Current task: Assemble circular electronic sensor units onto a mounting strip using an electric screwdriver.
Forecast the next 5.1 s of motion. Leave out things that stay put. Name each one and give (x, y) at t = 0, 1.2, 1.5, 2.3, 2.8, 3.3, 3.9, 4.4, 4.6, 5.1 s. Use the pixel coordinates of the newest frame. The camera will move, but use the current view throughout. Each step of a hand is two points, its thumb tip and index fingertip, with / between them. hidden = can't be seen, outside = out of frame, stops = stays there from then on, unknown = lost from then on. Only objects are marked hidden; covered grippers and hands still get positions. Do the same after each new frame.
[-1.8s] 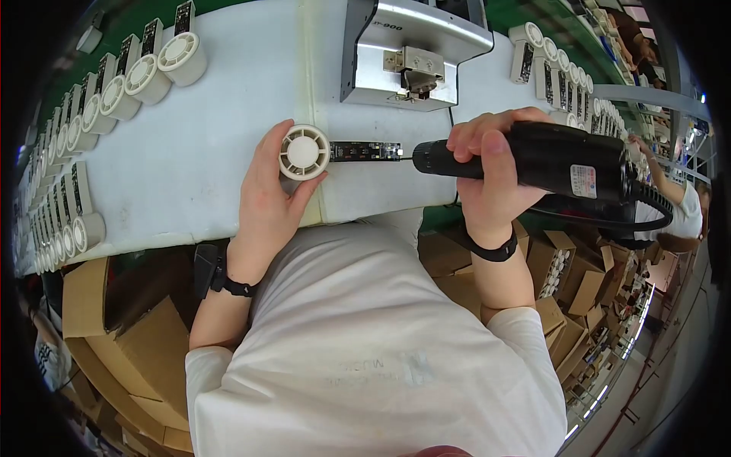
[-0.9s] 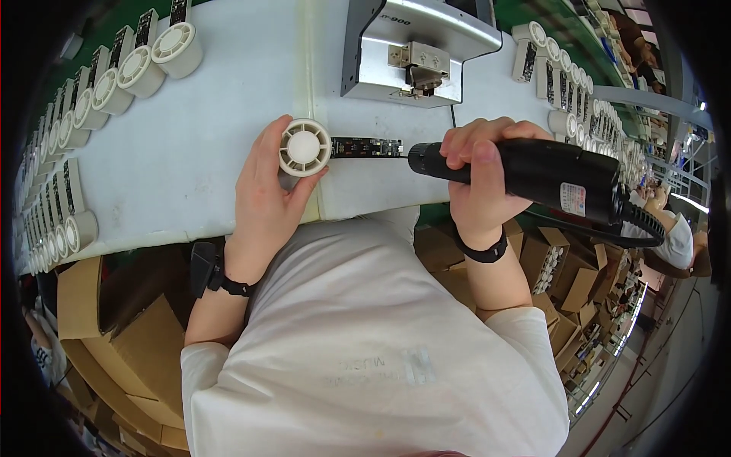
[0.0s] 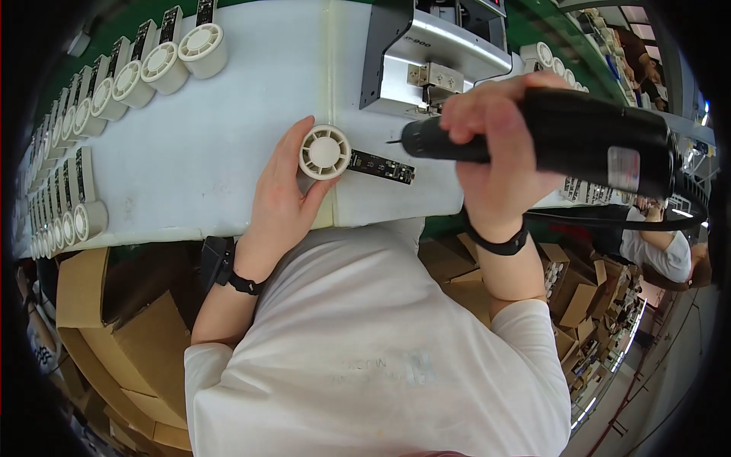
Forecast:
black electric screwdriver: (548, 137) (494, 119) (588, 114) (517, 186) (492, 167) (464, 181) (593, 207) (570, 202) (562, 204) (540, 226)
white round unit with circuit-board handle: (342, 157) (337, 156) (341, 157) (341, 155) (342, 156) (329, 168) (136, 127) outside outside hidden
white round unit with circuit-board handle: (536, 56) (536, 56) (536, 56) (536, 56) (536, 56) (536, 56) (536, 56) (536, 56) (536, 56) (585, 95)
left hand: (330, 174)/(310, 121) (332, 174)/(311, 121) (333, 175)/(311, 124) (330, 175)/(315, 120) (332, 175)/(318, 121) (343, 180)/(326, 130) (189, 135)/(183, 78) outside outside (525, 50)/(540, 46)
right hand: (488, 100)/(521, 69) (416, 108)/(445, 64) (566, 75)/(589, 57) (433, 163)/(481, 108) (410, 150)/(449, 106) (403, 167)/(442, 142) (606, 197)/(613, 168) (577, 185)/(584, 171) (562, 185)/(566, 174) (540, 215)/(545, 206)

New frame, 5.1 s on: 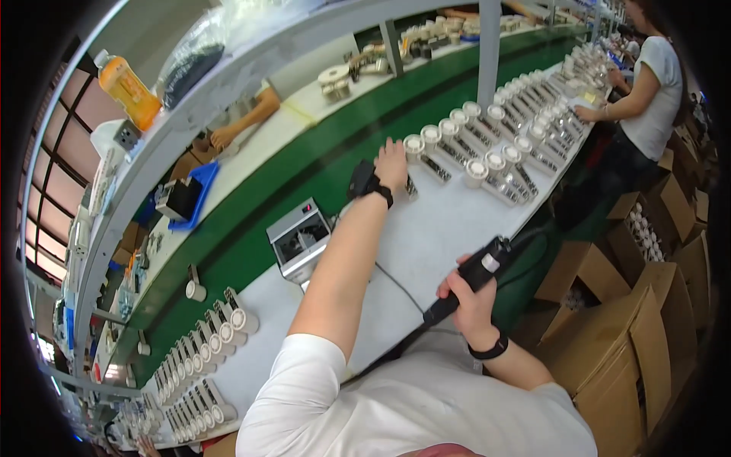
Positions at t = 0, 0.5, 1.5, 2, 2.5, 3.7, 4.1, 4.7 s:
black electric screwdriver: (468, 280) (489, 286) (340, 250) (336, 274) (346, 285) (343, 294) (325, 257) (343, 302)
white round unit with circuit-board handle: (403, 171) (411, 175) (331, 340) (331, 337) (330, 338) (330, 337) (332, 338) hidden
left hand: (399, 161)/(401, 145) (402, 166)/(404, 147) (334, 350)/(305, 335) stops
right hand: (453, 277)/(461, 263) (474, 279)/(482, 267) (321, 256)/(322, 236) (321, 277)/(321, 257) (332, 290)/(334, 268) (330, 300)/(330, 283) (311, 254)/(308, 234) (334, 304)/(331, 282)

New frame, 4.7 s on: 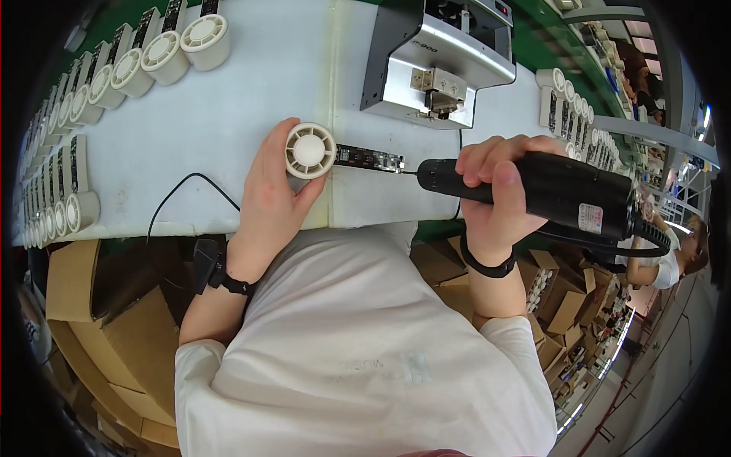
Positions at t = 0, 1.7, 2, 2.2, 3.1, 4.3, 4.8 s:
black electric screwdriver: (531, 189) (562, 110) (535, 154) (508, 147) (495, 147) (492, 138) (484, 139)
right hand: (503, 168)/(529, 139) (529, 73)/(554, 57) (489, 124)/(519, 92) (430, 121)/(465, 77) (425, 124)/(460, 78) (430, 117)/(461, 74) (388, 119)/(411, 99)

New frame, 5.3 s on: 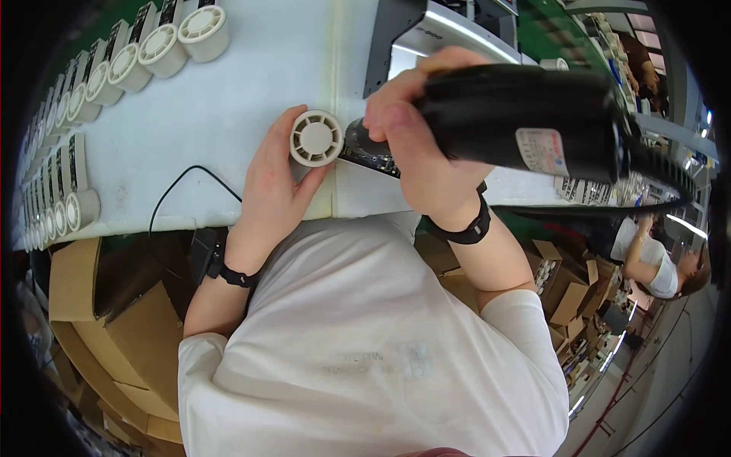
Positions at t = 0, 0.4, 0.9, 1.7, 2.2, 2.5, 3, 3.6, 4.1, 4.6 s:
black electric screwdriver: (491, 120) (588, 116) (556, 152) (502, 160) (480, 170) (524, 179) (548, 197) (536, 209) (536, 224) (572, 257)
white round unit with circuit-board handle: (332, 144) (344, 144) (351, 140) (353, 143) (355, 142) (346, 142) outside outside stops
white round unit with circuit-board handle: (554, 66) (554, 66) (554, 66) (554, 66) (554, 66) (554, 66) (554, 66) (554, 66) (606, 132) (453, 157)
left hand: (326, 161)/(303, 109) (343, 164)/(312, 120) (342, 160)/(316, 110) (340, 163)/(319, 113) (341, 166)/(316, 117) (325, 172)/(329, 114) outside (541, 12)/outside (534, 68)/(542, 54) (454, 174)/(461, 123)
right hand: (400, 105)/(428, 72) (561, 73)/(586, 62) (518, 116)/(546, 89) (445, 141)/(481, 97) (406, 150)/(451, 128) (481, 165)/(516, 123) (541, 182)/(548, 162) (534, 195)/(538, 189) (538, 212)/(540, 207) (557, 260)/(562, 228)

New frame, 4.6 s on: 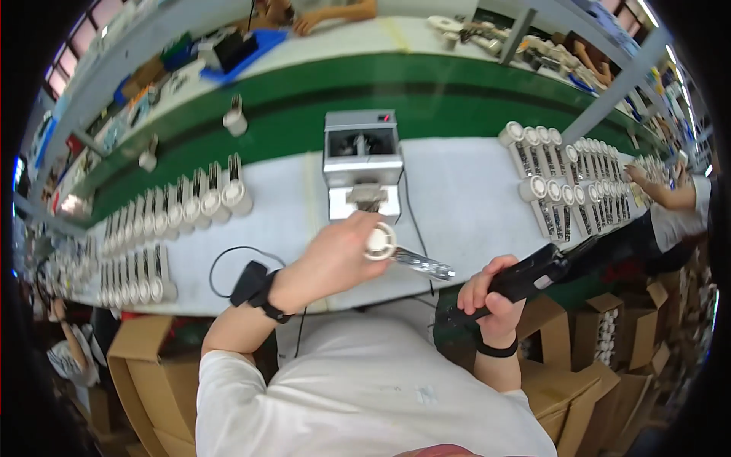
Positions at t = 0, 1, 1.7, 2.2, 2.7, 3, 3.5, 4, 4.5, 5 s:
black electric screwdriver: (512, 284) (402, 182) (399, 211) (398, 211) (399, 213) (399, 211) (394, 211) (387, 211) (397, 173) (402, 215)
white round unit with circuit-board handle: (392, 248) (328, 253) (327, 256) (327, 256) (328, 256) (328, 256) (327, 256) (328, 255) (302, 254) (320, 255)
left hand: (384, 258)/(379, 222) (327, 260)/(324, 255) (324, 261)/(325, 251) (323, 261)/(325, 251) (322, 262)/(325, 251) (322, 262)/(325, 251) (320, 261)/(324, 251) (322, 261)/(326, 249) (306, 266)/(287, 231) (324, 270)/(298, 240)
right hand: (489, 293)/(491, 264) (372, 180)/(383, 161) (371, 207)/(382, 187) (371, 207)/(384, 188) (373, 207)/(387, 187) (374, 205)/(386, 187) (367, 209)/(376, 189) (356, 217)/(361, 201) (372, 162)/(385, 140) (380, 209)/(392, 184)

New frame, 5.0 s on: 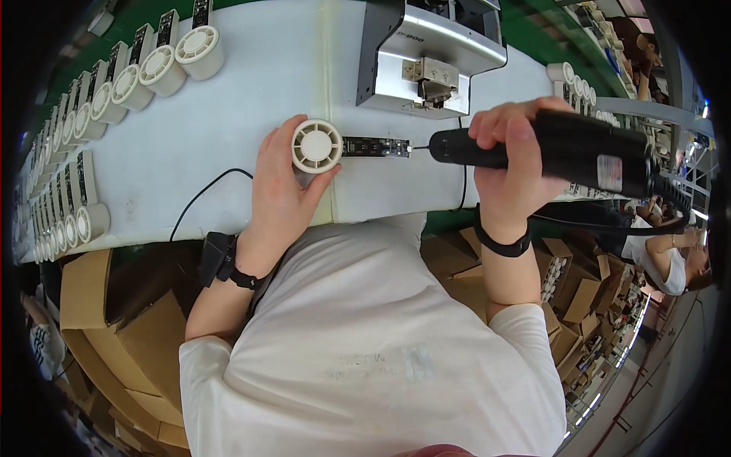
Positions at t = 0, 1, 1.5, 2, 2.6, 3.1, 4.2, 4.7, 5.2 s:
black electric screwdriver: (546, 149) (531, 172) (531, 166) (531, 165) (516, 187) (553, 89) (484, 109) (481, 113) (563, 100)
right hand: (513, 122)/(538, 97) (511, 149)/(536, 125) (509, 142)/(534, 123) (509, 145)/(531, 123) (474, 159)/(503, 152) (514, 58)/(543, 45) (400, 100)/(427, 63) (376, 107)/(399, 62) (529, 56)/(556, 43)

